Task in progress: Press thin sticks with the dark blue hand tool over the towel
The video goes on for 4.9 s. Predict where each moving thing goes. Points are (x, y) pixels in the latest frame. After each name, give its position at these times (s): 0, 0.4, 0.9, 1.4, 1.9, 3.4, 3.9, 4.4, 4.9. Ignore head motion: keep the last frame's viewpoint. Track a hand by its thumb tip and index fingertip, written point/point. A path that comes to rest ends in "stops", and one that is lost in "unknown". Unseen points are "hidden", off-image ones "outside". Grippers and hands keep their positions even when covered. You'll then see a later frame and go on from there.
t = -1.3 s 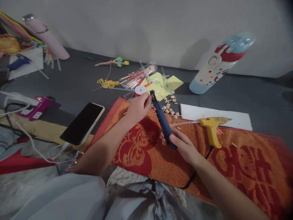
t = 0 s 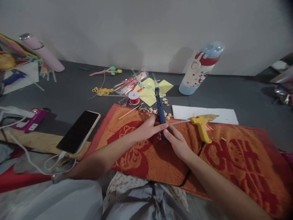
dark blue hand cutter: (161, 114) (160, 113) (159, 112) (162, 112) (161, 117) (159, 120) stops
left hand: (172, 125)/(164, 121) (170, 124)/(162, 121) (171, 124)/(161, 122) (170, 121)/(163, 121) (146, 103)/(146, 101) (145, 102)/(143, 105) stops
right hand: (164, 129)/(157, 124) (162, 129)/(157, 123) (161, 129)/(157, 128) (166, 127)/(161, 130) (169, 131)/(158, 134) (171, 135)/(157, 137) (169, 135)/(157, 137) (168, 135)/(159, 137) (166, 135)/(159, 136)

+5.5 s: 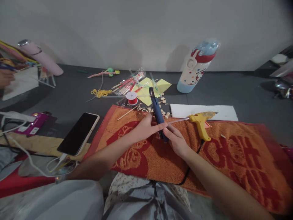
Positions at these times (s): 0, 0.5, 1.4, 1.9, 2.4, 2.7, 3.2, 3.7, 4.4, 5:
dark blue hand cutter: (158, 113) (156, 113) (158, 116) (155, 118) stops
left hand: (168, 123)/(160, 119) (169, 124)/(159, 121) (154, 106)/(152, 110) (142, 102)/(143, 101) (144, 102)/(142, 104) (144, 101)/(141, 105) (143, 98)/(145, 107) (143, 98)/(145, 107) (143, 100)/(141, 108) (141, 103)/(141, 105)
right hand: (162, 128)/(156, 126) (161, 128)/(155, 128) (165, 126)/(158, 132) (165, 130)/(155, 135) stops

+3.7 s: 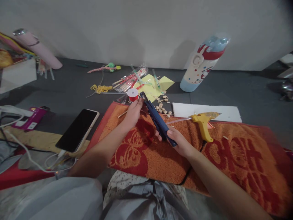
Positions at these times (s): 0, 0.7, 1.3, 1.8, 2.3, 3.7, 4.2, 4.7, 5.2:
dark blue hand cutter: (157, 119) (159, 117) (158, 118) (158, 118) (156, 118) (159, 111) stops
left hand: (145, 95)/(146, 105) (145, 98)/(142, 106) (143, 101)/(143, 102) (142, 99)/(141, 103) (142, 100)/(142, 103) (172, 124)/(162, 119) (171, 123)/(161, 121) (169, 122)/(160, 120) (171, 120)/(161, 120)
right hand: (167, 131)/(157, 136) (171, 128)/(159, 134) (168, 130)/(157, 135) (168, 131)/(157, 135) (164, 131)/(157, 134) (164, 128)/(156, 123) (163, 128)/(156, 126) (161, 126)/(160, 131) (163, 125)/(161, 129)

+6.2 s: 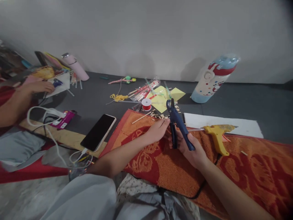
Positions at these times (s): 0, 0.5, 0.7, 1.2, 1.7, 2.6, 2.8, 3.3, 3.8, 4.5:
dark blue hand cutter: (177, 122) (179, 122) (192, 118) (234, 116) (227, 116) (216, 120) (211, 121) (196, 121) (188, 122) (190, 121)
long thin wooden stick: (141, 118) (141, 118) (141, 118) (141, 118) (141, 118) (141, 118) (141, 118) (141, 118) (149, 114) (147, 114)
left hand: (173, 119)/(172, 127) (161, 107)/(165, 112) (167, 104)/(169, 104) (188, 96)/(188, 94) (190, 95)/(188, 96) (166, 110)/(166, 106) (162, 116)/(163, 115) (165, 127)/(166, 126) (148, 114)/(147, 114) (144, 110)/(141, 110)
right hand: (188, 132)/(173, 135) (192, 131)/(175, 136) (204, 133)/(182, 130) (237, 138)/(207, 120) (232, 136)/(203, 120) (224, 134)/(197, 126) (220, 134)/(195, 127) (207, 132)/(186, 129) (199, 130)/(180, 131) (201, 130)/(182, 131)

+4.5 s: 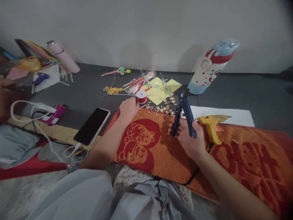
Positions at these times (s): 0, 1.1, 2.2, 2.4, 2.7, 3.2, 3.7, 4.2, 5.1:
dark blue hand cutter: (185, 112) (185, 112) (166, 120) (165, 120) (164, 118) (163, 117) (162, 117) (167, 113) (164, 111)
long thin wooden stick: (141, 107) (142, 107) (149, 98) (148, 99) (148, 100) (148, 99) (147, 100) (150, 96) (149, 96)
left hand: (139, 103)/(136, 103) (140, 103)/(139, 105) (147, 101)/(149, 100) (149, 103)/(151, 100) (150, 103)/(152, 100) (149, 103)/(151, 100) (147, 103)/(150, 100) (156, 108)/(152, 112) (177, 126)/(167, 120)
right hand: (194, 120)/(176, 122) (194, 119)/(176, 121) (173, 138)/(162, 125) (172, 138)/(161, 123) (171, 136)/(161, 124) (169, 134)/(161, 126) (169, 134)/(162, 127) (171, 130)/(164, 122) (168, 131)/(161, 120)

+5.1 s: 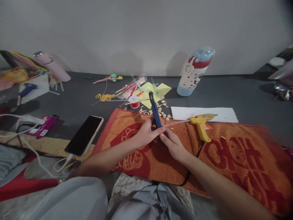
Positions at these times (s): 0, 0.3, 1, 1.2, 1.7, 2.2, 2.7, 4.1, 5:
dark blue hand cutter: (156, 115) (156, 115) (156, 114) (156, 114) (157, 116) (153, 117) (154, 118) (166, 117) (165, 117)
long thin wooden stick: (138, 102) (138, 102) (138, 102) (138, 102) (137, 104) (135, 104) (137, 104) (141, 115) (140, 116)
left hand: (168, 128)/(159, 123) (168, 128)/(159, 124) (166, 129)/(160, 124) (166, 128)/(160, 123) (144, 112)/(145, 107) (139, 106)/(140, 105) (135, 108)/(140, 111) (144, 108)/(147, 108) (144, 107)/(142, 108)
right hand: (160, 134)/(154, 124) (160, 133)/(154, 125) (161, 134)/(155, 124) (160, 135)/(155, 124) (161, 134)/(161, 122) (160, 137)/(160, 122) (160, 138)/(159, 123) (173, 123)/(160, 129) (172, 125)/(163, 130)

